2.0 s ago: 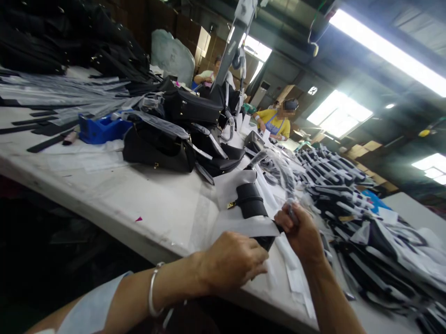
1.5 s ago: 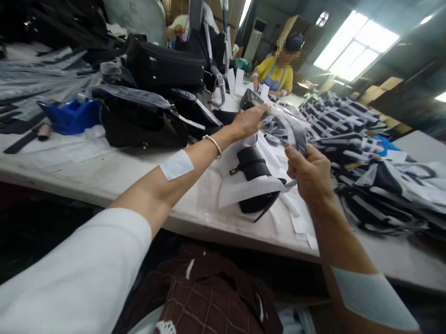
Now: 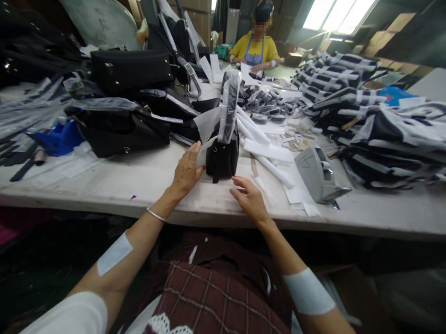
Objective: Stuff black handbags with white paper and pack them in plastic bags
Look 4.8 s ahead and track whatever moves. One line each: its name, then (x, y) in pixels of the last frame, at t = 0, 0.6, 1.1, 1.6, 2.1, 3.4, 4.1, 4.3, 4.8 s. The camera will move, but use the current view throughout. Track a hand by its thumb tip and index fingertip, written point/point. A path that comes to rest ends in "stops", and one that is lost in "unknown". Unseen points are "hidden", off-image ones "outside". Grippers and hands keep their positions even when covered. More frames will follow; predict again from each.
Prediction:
black handbag with wrapped handle and white paper: (222, 153) (221, 154) (221, 154) (221, 154) (221, 154) (212, 150) stops
small clear plastic sleeve: hidden (234, 198) (226, 201) (219, 212) (213, 213) (200, 196) (201, 195) (199, 197) (203, 190)
left hand: (202, 165)/(201, 143) (219, 203)/(220, 191) (215, 215)/(213, 221) (210, 219)/(209, 223) (213, 220)/(213, 219) (201, 200)/(202, 194) (202, 200)/(203, 195) (199, 203)/(200, 198) (203, 191)/(207, 188)
right hand: (234, 188)/(232, 178) (251, 202)/(254, 203) (239, 211)/(239, 194) (227, 206)/(225, 200) (219, 206)/(219, 208) (209, 172)/(216, 177) (213, 166)/(219, 171) (211, 167)/(218, 171) (209, 172)/(214, 174)

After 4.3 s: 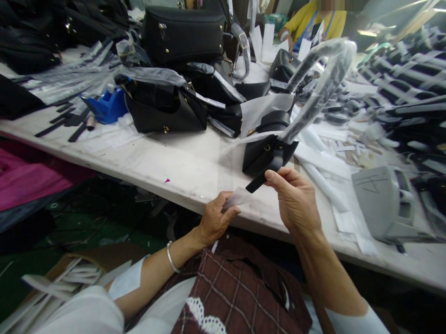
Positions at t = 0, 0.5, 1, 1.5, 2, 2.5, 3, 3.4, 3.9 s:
small clear plastic sleeve: (237, 198) (245, 193) (260, 191) (270, 175) (266, 170) (273, 163) (270, 178) (270, 176) (270, 173)
left hand: (239, 206)/(236, 198) (248, 196)/(248, 190) (268, 177)/(264, 188) (275, 152)/(275, 139) (267, 164)/(263, 171) (270, 154)/(268, 161) (274, 163)/(267, 166) (253, 192)/(271, 191) (252, 208)/(263, 206)
right hand: (267, 172)/(271, 177) (262, 176)/(263, 179) (293, 180)/(281, 179) (266, 177)/(260, 184) (288, 148)/(289, 153) (280, 132)/(280, 136) (270, 186)/(270, 195) (269, 181)/(271, 194) (269, 177)/(271, 195)

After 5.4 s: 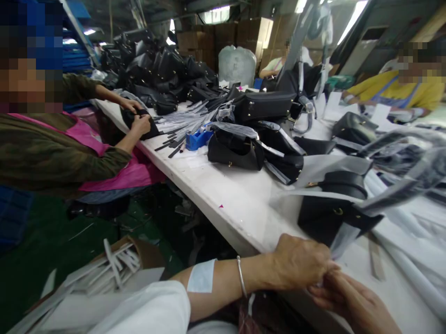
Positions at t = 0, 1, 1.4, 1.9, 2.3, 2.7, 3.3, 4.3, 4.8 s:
black handbag with wrapped handle and white paper: (336, 209) (341, 208) hidden hidden hidden (333, 203) (333, 202) (349, 205) (346, 205)
small clear plastic sleeve: (340, 246) (293, 275) hidden hidden hidden hidden hidden hidden hidden
small clear plastic sleeve: hidden hidden hidden (198, 157) (198, 157) (196, 156) (194, 154) (283, 254) (278, 259)
left hand: (338, 266)/(319, 259) (276, 282)/(277, 275) (182, 194)/(183, 196) (196, 155)/(192, 156) (197, 158)/(194, 157) (196, 157)/(194, 154) (195, 153)/(193, 153) (290, 239)/(282, 249) (293, 246)/(281, 246)
right hand: (322, 262)/(312, 268) (348, 232)/(330, 225) unknown

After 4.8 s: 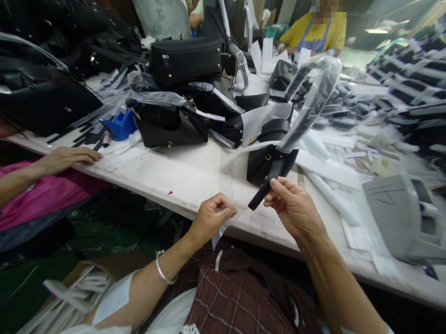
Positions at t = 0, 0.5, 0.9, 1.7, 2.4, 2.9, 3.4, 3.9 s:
black handbag with wrapped handle and white paper: (270, 156) (271, 155) (272, 155) (272, 155) (274, 149) (270, 148) (271, 149) (280, 150)
small clear plastic sleeve: (222, 228) (230, 226) (235, 224) (236, 223) (267, 181) (270, 173) (267, 186) (272, 176)
left hand: (237, 209)/(229, 213) (242, 216)/(238, 219) (245, 214)/(240, 218) (245, 210)/(241, 215) (272, 163)/(266, 169) (267, 180)/(271, 174) (271, 168)/(270, 177) (279, 164)/(269, 175)
right hand: (271, 181)/(272, 183) (270, 180)/(270, 182) (269, 182)/(270, 185) (267, 182)/(270, 185) (286, 169)/(277, 173) (276, 161)/(275, 172) (275, 161)/(279, 171) (387, 183)/(369, 186)

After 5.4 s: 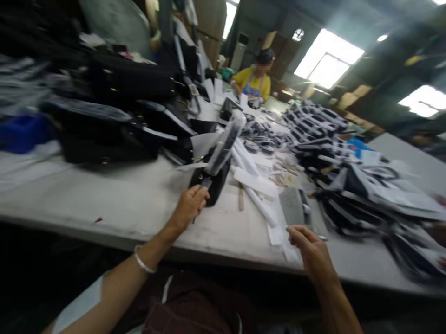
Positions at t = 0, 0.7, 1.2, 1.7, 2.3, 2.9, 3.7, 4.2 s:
black handbag with wrapped handle and white paper: (210, 176) (195, 171) (196, 174) (195, 173) (197, 173) (188, 173) (191, 173) (192, 171)
small clear plastic sleeve: (200, 198) (196, 192) (194, 208) (194, 202) (201, 193) (188, 191) (191, 191) (185, 195)
left hand: (205, 189)/(203, 198) (200, 189)/(203, 200) (200, 189)/(201, 201) (198, 188)/(203, 203) (198, 194)/(200, 200) (187, 187)/(191, 199) (188, 190)/(193, 199) (191, 190)/(192, 201)
right hand: (283, 228)/(284, 234) (199, 185)/(207, 195) (200, 193)/(203, 194) unknown

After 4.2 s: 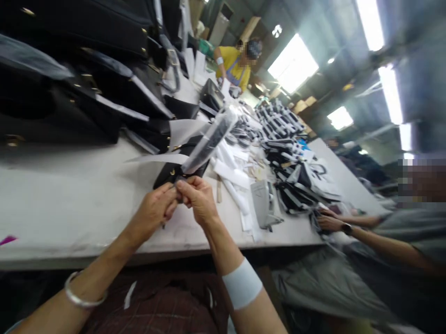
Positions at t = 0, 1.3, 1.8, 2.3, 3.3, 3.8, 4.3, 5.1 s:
black handbag with wrapped handle and white paper: (183, 165) (195, 164) (197, 164) (188, 169) (208, 184) (195, 206) (193, 216) (189, 213)
small clear plastic sleeve: (174, 193) (171, 213) (176, 206) (177, 188) hidden (237, 241) hidden hidden
left hand: (181, 188)/(181, 199) (173, 238)/(168, 250) unknown
right hand: (181, 182)/(187, 189) (179, 176)/(176, 182) (180, 180)/(179, 185) (193, 187)/(190, 195) (242, 198)/(236, 191) (227, 209)/(225, 201) (229, 209)/(230, 198) (239, 221)/(240, 192)

